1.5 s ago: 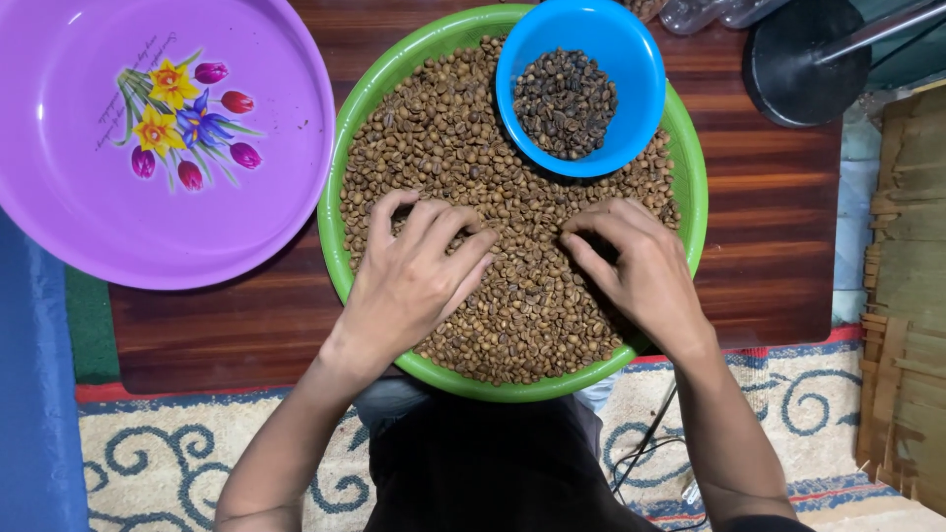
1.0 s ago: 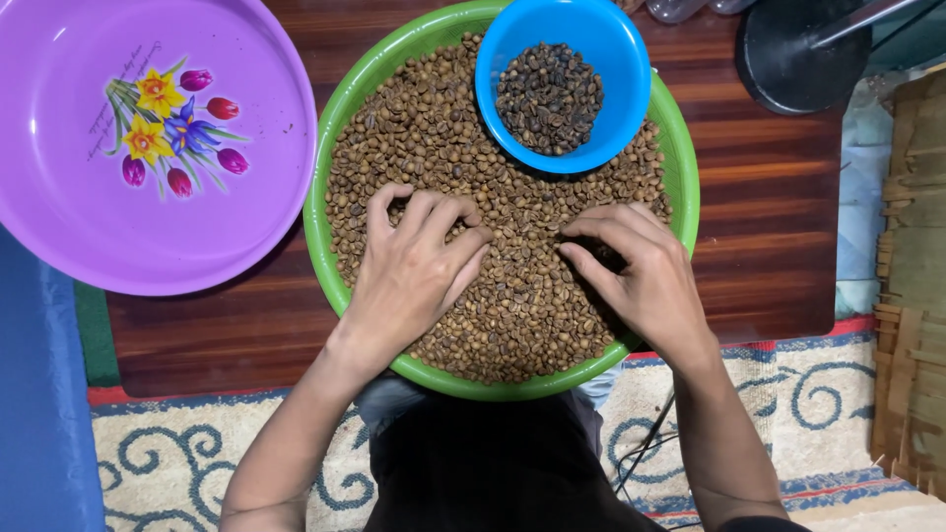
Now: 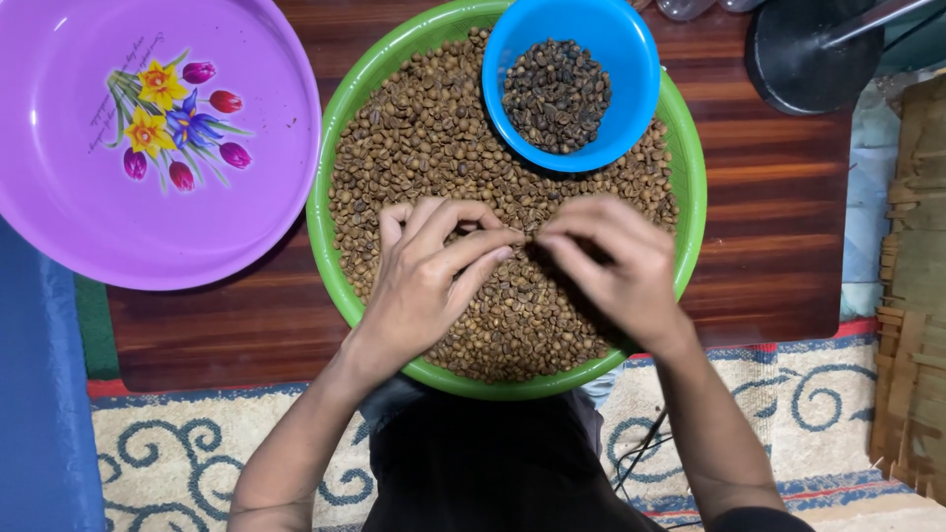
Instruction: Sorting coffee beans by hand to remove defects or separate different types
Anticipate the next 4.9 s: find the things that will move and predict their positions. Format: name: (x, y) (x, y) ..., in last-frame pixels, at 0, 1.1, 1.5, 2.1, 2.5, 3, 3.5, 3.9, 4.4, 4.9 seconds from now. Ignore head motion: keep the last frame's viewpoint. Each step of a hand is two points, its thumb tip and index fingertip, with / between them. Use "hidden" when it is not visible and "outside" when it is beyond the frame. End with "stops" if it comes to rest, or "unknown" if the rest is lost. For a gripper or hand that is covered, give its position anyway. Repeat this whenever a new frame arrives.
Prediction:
left hand: (509, 252)/(514, 244) (464, 259)/(456, 218) (395, 225)/(395, 192) (369, 229)/(377, 194) (380, 229)/(395, 208) (376, 229)/(385, 193) (372, 235)/(381, 200) (413, 289)/(407, 266) (414, 286)/(421, 260) (441, 290)/(449, 269)
right hand: (545, 235)/(544, 227) (574, 212)/(573, 195) (549, 207)/(552, 193) (552, 219)/(550, 202) (579, 238)/(575, 215) (562, 246)/(564, 221) (535, 247)/(532, 237) (498, 299)/(505, 274) (519, 289)/(514, 268) (508, 268)/(508, 255)

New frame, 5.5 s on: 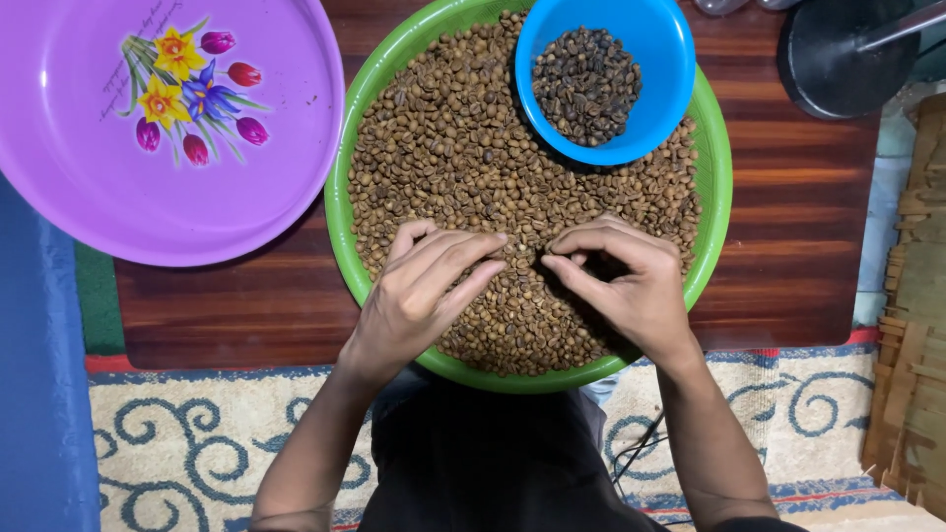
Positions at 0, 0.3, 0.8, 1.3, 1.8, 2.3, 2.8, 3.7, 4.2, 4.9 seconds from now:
left hand: (501, 270)/(511, 242) (515, 243)/(529, 213) (583, 163)/(594, 138) (602, 96)/(586, 117) (623, 233)/(615, 223) (533, 341)/(518, 315) (529, 322)/(526, 317) (532, 291)/(544, 282) (541, 376)/(529, 336) (513, 311)/(512, 305)
right hand: (544, 259)/(552, 253) (570, 232)/(569, 219) (617, 124)/(621, 111) (657, 186)/(658, 169) (624, 333)/(621, 309) (621, 314)/(615, 293) (627, 318)/(618, 290) (592, 316)/(593, 300) (610, 340)/(610, 316) (559, 341)/(558, 323)

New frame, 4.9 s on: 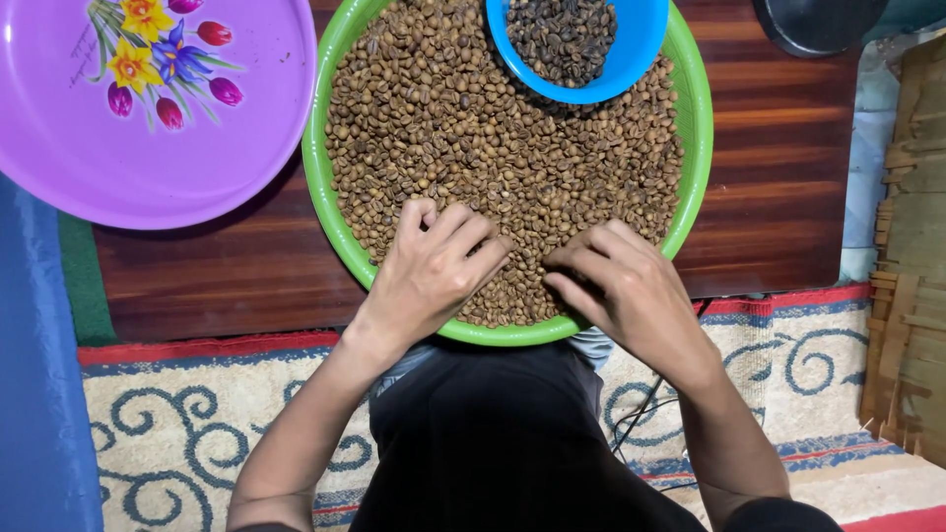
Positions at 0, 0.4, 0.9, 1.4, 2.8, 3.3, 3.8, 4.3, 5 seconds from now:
left hand: (501, 256)/(500, 249) (492, 250)/(498, 240) (501, 256)/(511, 241) (521, 270)/(521, 257) (506, 267)/(524, 264) (507, 248)/(518, 233) (542, 260)/(535, 248) (547, 263)/(545, 250) (563, 250)/(551, 241)
right hand: (548, 281)/(546, 264) (552, 259)/(555, 237) (537, 262)/(539, 245) (531, 262)/(534, 246) (596, 130)/(595, 116) (577, 66)/(578, 52) (585, 292)/(583, 261) (586, 282)/(592, 265) (621, 216)/(612, 204)

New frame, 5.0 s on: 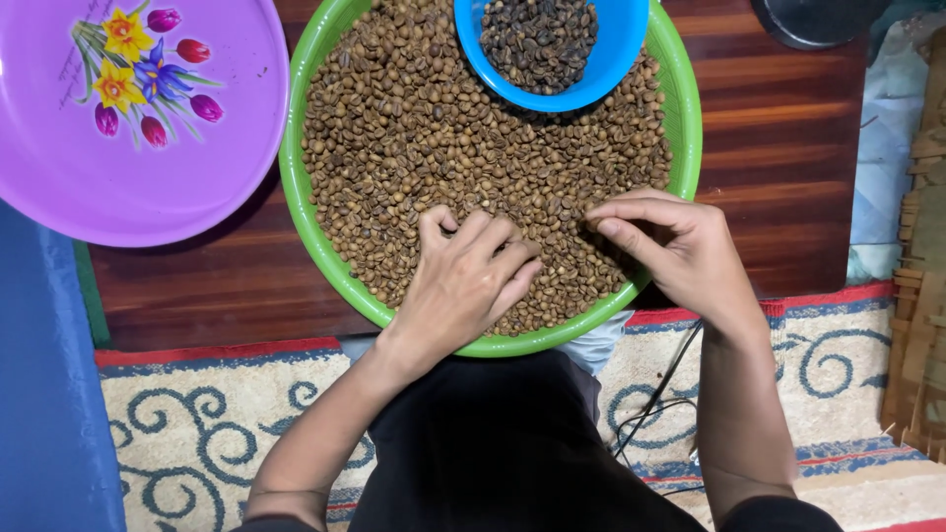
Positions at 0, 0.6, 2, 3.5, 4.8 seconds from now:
dark coffee bean: (593, 223) (568, 186) hidden hidden hidden
left hand: (540, 265)/(529, 254) (533, 217)/(539, 197) (545, 177)/(550, 149) (545, 332)/(533, 303) (515, 309)/(528, 307)
right hand: (599, 229)/(591, 216) (581, 194)/(579, 175) (620, 194)/(617, 160) (566, 319)/(563, 313) (611, 259)/(600, 229)

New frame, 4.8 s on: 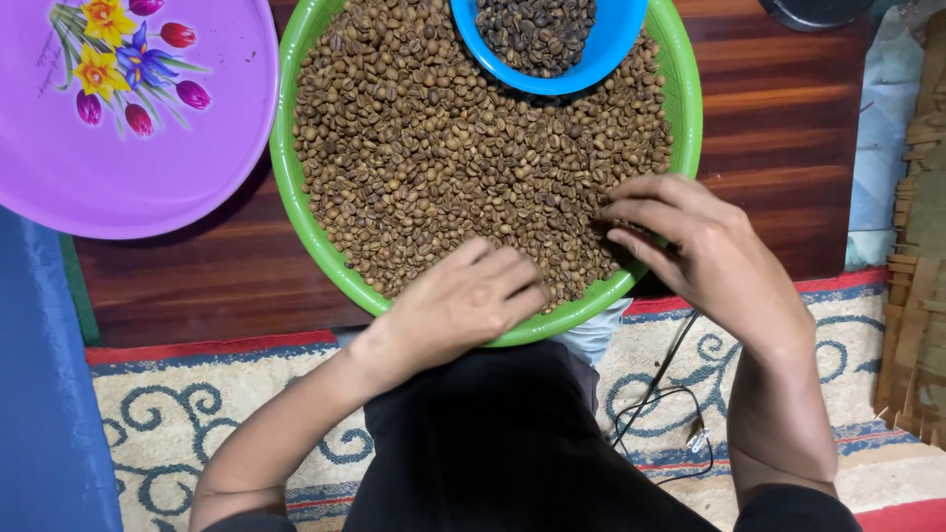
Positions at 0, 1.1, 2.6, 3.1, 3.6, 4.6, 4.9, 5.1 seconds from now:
small blue plastic bowl of dark coffee beans: (548, 10) (548, 10) (548, 10) (548, 10) (548, 10) outside (561, 27) (562, 51)
left hand: (515, 297)/(529, 296) (504, 252)/(520, 248) (555, 284)/(555, 273) (558, 274)/(560, 270) (544, 184)/(538, 175) (517, 91)/(505, 56) (516, 105)/(507, 95) (495, 131)/(512, 118)
right hand: (612, 245)/(600, 214) (593, 250)/(591, 231) (595, 260)/(588, 248) (600, 262)/(590, 247) (593, 171)/(587, 156) (566, 97)/(563, 65) (571, 137)/(566, 105) (575, 162)/(565, 129)

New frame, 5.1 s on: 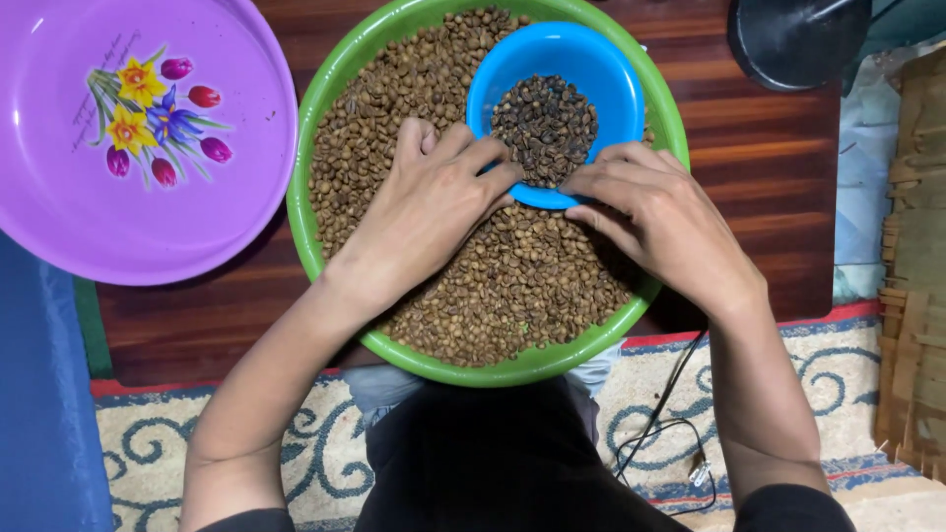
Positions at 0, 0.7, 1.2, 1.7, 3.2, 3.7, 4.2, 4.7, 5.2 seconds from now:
left hand: (494, 190)/(510, 178) (487, 359)/(473, 327) (463, 295)/(461, 276) (410, 336)/(399, 297) (378, 331)/(378, 282) (382, 266)/(384, 238) (348, 263)/(345, 230) (374, 266)/(366, 246) (368, 264)/(353, 244)
right hand: (568, 221)/(559, 189) (563, 326)/(547, 295) (522, 313)/(505, 294) (454, 322)/(450, 306) (495, 308)/(473, 289) (424, 302)/(408, 267) (479, 326)/(450, 301) (458, 247)/(445, 222) (384, 269)/(383, 244)

